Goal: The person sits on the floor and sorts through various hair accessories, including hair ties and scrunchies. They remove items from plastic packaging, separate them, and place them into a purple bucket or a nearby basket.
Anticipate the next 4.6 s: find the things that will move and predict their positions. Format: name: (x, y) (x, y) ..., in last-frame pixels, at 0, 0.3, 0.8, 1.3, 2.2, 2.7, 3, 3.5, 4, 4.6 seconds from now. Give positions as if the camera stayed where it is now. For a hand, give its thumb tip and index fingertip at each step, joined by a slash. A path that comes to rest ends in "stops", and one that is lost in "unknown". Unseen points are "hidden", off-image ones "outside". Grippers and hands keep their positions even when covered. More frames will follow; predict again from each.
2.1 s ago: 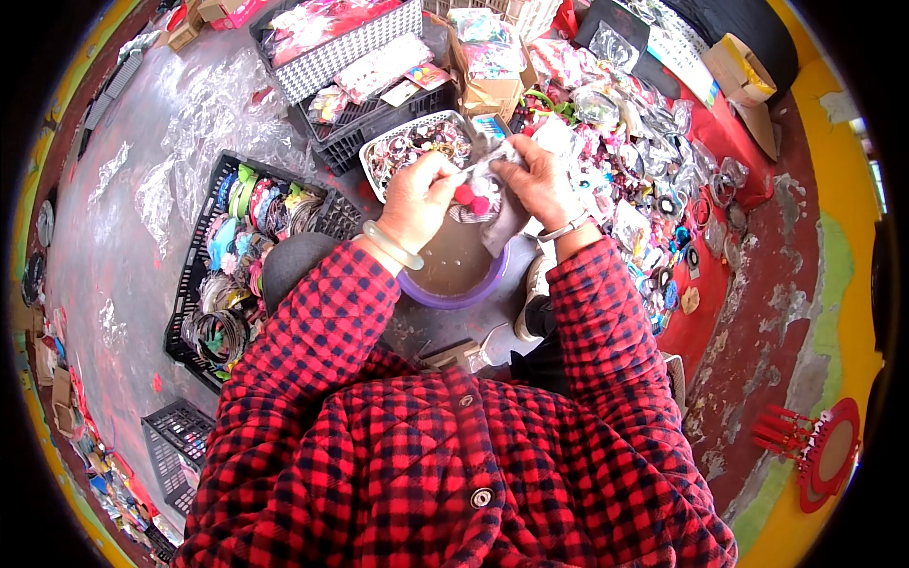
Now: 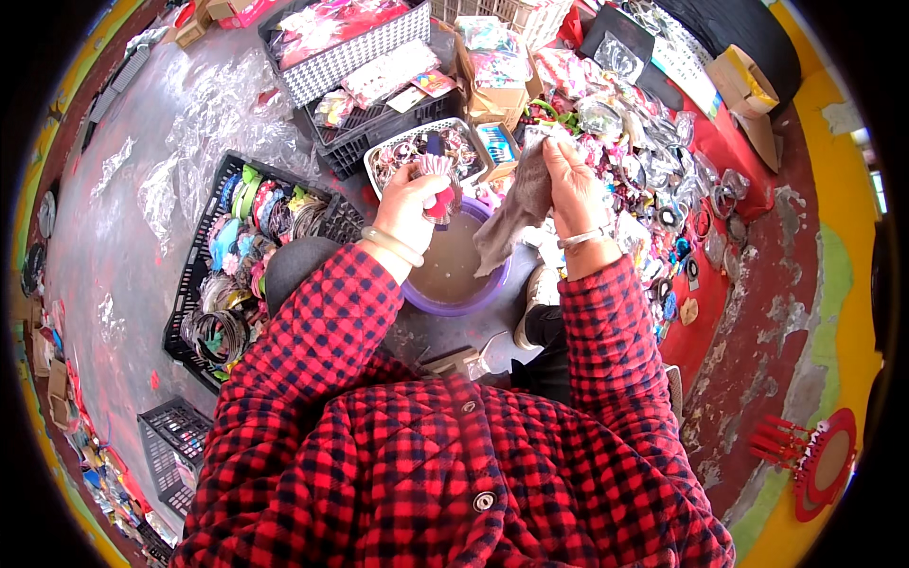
dark headband with red pom-poms and pink bow: (438, 182) (445, 184) (447, 185) (455, 196) (447, 185) (458, 191) (465, 191) (456, 176) (462, 176) (499, 207)
grey wiping cloth: (517, 207) (501, 189) (457, 202) (469, 197) (504, 183) (474, 176) (474, 164) (528, 179) (484, 164) (519, 198)
left hand: (440, 177)/(437, 162) (449, 180)/(446, 164) (444, 172)/(453, 161) (454, 180)/(464, 165) (430, 161)/(440, 151) (445, 169)/(460, 153) (445, 162)/(464, 151) (433, 155)/(445, 148) (438, 152)/(451, 147) (460, 169)/(469, 180)
right hand: (550, 142)/(537, 139) (543, 137)/(517, 128) (465, 187)/(471, 183) (477, 181)/(472, 183) (521, 156)/(503, 150) (482, 176)/(484, 170) (489, 169)/(486, 167) (548, 146)/(530, 141) (492, 168)/(488, 164) (513, 167)/(506, 176)

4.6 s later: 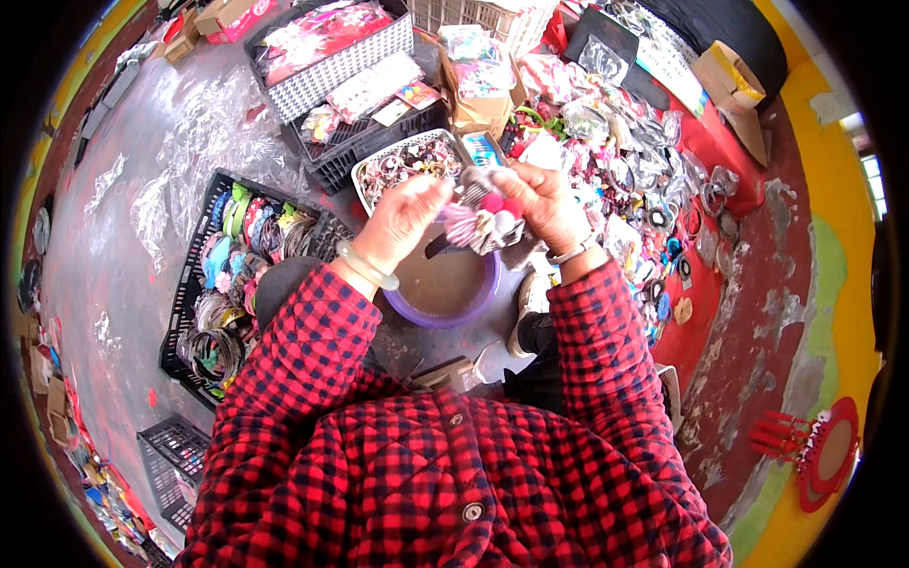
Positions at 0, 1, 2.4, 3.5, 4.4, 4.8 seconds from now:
dark headband with red pom-poms and pink bow: (483, 220) (448, 199) hidden (446, 178) (453, 192) (452, 207)
grey wiping cloth: (503, 210) (470, 190) (441, 190) (490, 165) (473, 165) (459, 175)
left hand: (443, 184)/(452, 194) (448, 187)/(454, 166) (462, 215)/(467, 182) (457, 201)/(455, 172) (459, 201)/(461, 179) (468, 223)/(471, 196)
right hand: (496, 179)/(489, 188) (483, 185)/(475, 166) (447, 198)/(462, 156) (518, 154)/(493, 136) (484, 162)/(465, 147) (458, 182)/(456, 165)

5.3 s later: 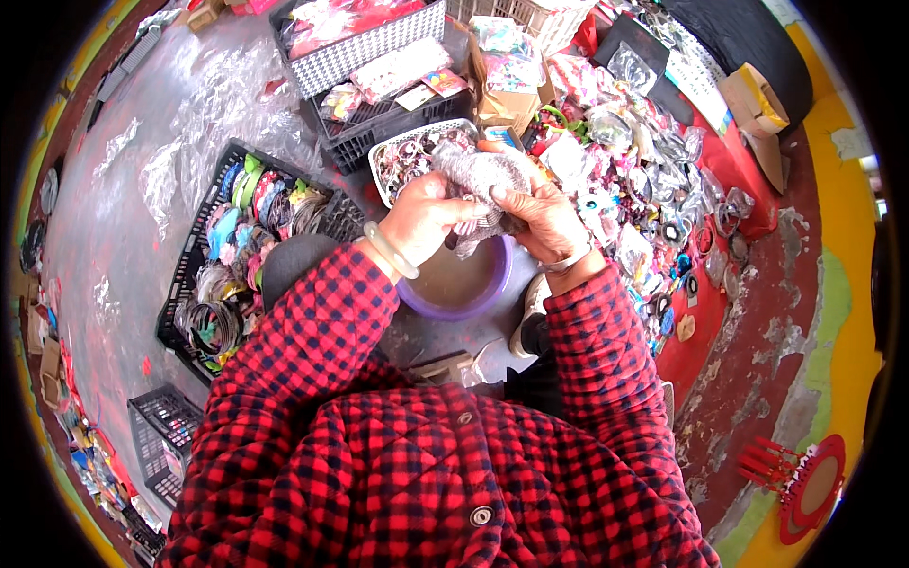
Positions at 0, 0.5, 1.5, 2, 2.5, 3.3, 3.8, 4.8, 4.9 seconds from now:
dark headband with red pom-poms and pink bow: (473, 204) (481, 202) (469, 195) (474, 190) (478, 191) (451, 174) (447, 162) (462, 179) (461, 177)
grey wiping cloth: (481, 185) (488, 172) (499, 177) (497, 196) (499, 196) (544, 175) (476, 178) (492, 183) (492, 192)
left hand: (484, 201)/(493, 178) (489, 225)/(498, 203) (478, 199)/(480, 160) (481, 198)/(479, 160) (482, 198)/(477, 157) (436, 158)/(448, 146) (447, 163)/(458, 151) (451, 171)/(461, 154) (453, 172)/(461, 154)
right hand: (496, 185)/(485, 148) (498, 170)/(493, 162) (493, 171)/(497, 148) (497, 176)/(500, 161) (501, 173)/(499, 162) (568, 149)/(546, 141) (472, 180)/(472, 157) (489, 177)/(481, 160) (488, 178)/(482, 165)

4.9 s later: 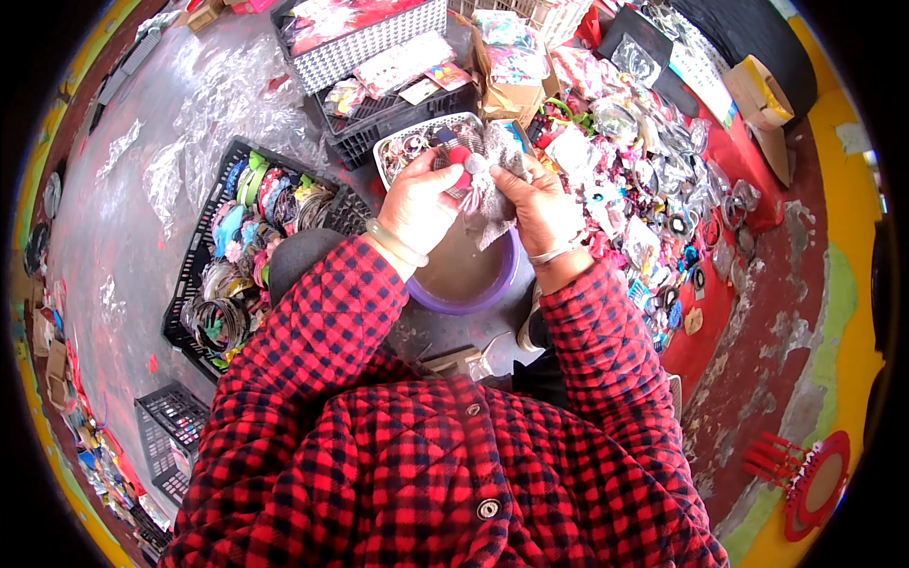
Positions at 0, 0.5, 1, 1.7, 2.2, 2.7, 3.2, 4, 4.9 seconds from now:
dark headband with red pom-poms and pink bow: (467, 170) (468, 167) (458, 163) (446, 157) (446, 159) (440, 157) (451, 163) hidden hidden
grey wiping cloth: (498, 185) (521, 176) (447, 174) (499, 161) (474, 170) (466, 169) (515, 178) (487, 187) (476, 193)
left hand: (459, 165)/(467, 147) (454, 161)/(464, 147) (430, 157)/(449, 145) (434, 152)/(450, 140) (444, 161)/(457, 153) (442, 156)/(454, 143) (436, 147)/(448, 139) (496, 228)/(503, 210) (491, 240)/(511, 218)
right hand: (495, 170)/(488, 158) (524, 154)/(528, 142) (466, 194)/(469, 147) (510, 156)/(506, 133) (485, 182)/(478, 148) (468, 176)/(477, 142) (563, 148)/(544, 140) (494, 172)/(489, 156) (508, 189)/(481, 185)

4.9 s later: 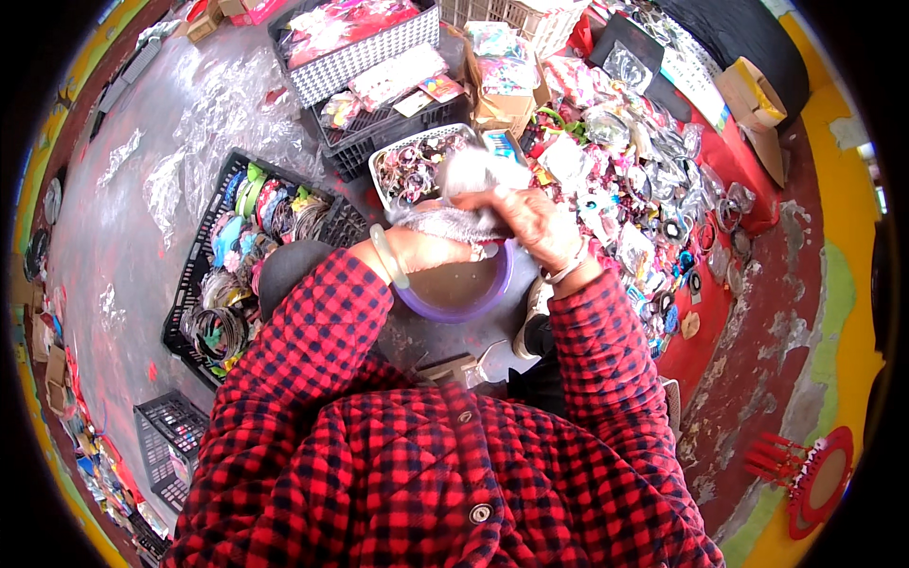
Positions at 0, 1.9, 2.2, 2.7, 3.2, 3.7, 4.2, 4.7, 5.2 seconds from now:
dark headband with red pom-poms and pink bow: hidden (467, 182) (448, 176) (461, 189) (469, 179) (471, 176) (485, 184) (486, 199) (480, 210)
grey wiping cloth: (462, 202) (493, 193) (531, 170) (482, 192) (496, 179) (516, 167) (500, 210) (512, 190) (514, 220)
left hand: (479, 248)/(498, 226) (471, 193)/(469, 167) (447, 177)/(448, 157) (462, 184)/(469, 169) (476, 196)/(480, 168) (478, 223)/(481, 174) (485, 224)/(488, 193) (487, 223)/(492, 205) (485, 212)/(495, 201)
right hand: (492, 196)/(467, 194) (508, 171)/(495, 172) (558, 151)/(534, 144) (483, 181)/(474, 171) (493, 170)/(489, 167) (550, 147)/(518, 132) (506, 182)/(492, 174) (511, 173)/(502, 164) (530, 172)/(517, 171)

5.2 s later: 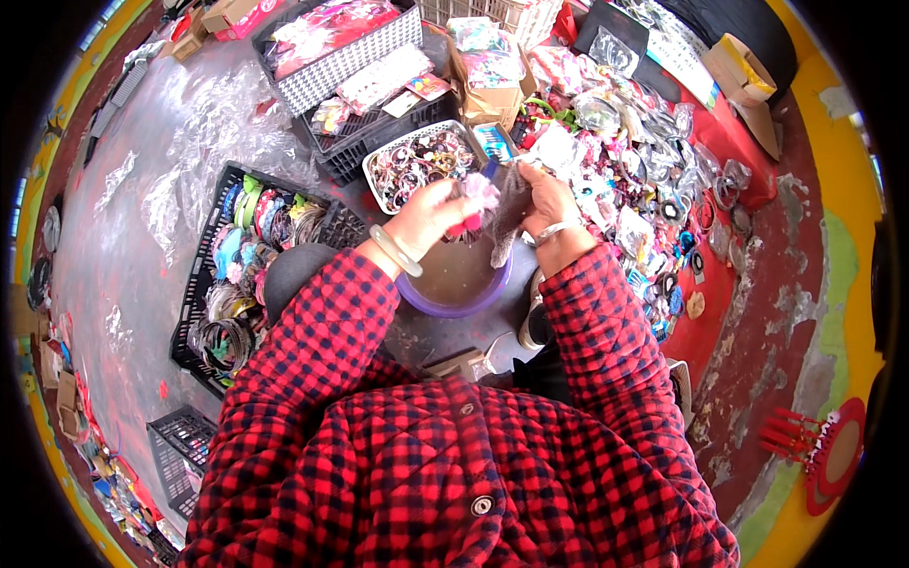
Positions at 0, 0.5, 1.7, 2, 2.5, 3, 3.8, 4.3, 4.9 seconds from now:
dark headband with red pom-poms and pink bow: (474, 202) (454, 182) (486, 217) (476, 188) hidden hidden (442, 161) (450, 149) (446, 171)
grey wiping cloth: (510, 210) (550, 137) (489, 180) (540, 162) (448, 174) (459, 156) (490, 189) (469, 196) (474, 215)
left hand: (479, 203)/(488, 192) (467, 193)/(468, 176) (484, 234)/(493, 219) (479, 215)/(488, 196) (476, 220)/(485, 204) (473, 211)/(483, 186) (446, 183)/(455, 170) (452, 182)/(463, 163) (412, 150)/(441, 146)
right hand: (522, 162)/(509, 162) (552, 139)/(536, 131) (510, 145)/(483, 145) (583, 130)/(545, 109) (468, 169)/(462, 164) (480, 164)/(470, 154) (511, 159)/(491, 153) (471, 177)/(466, 159) (462, 188)/(452, 179)

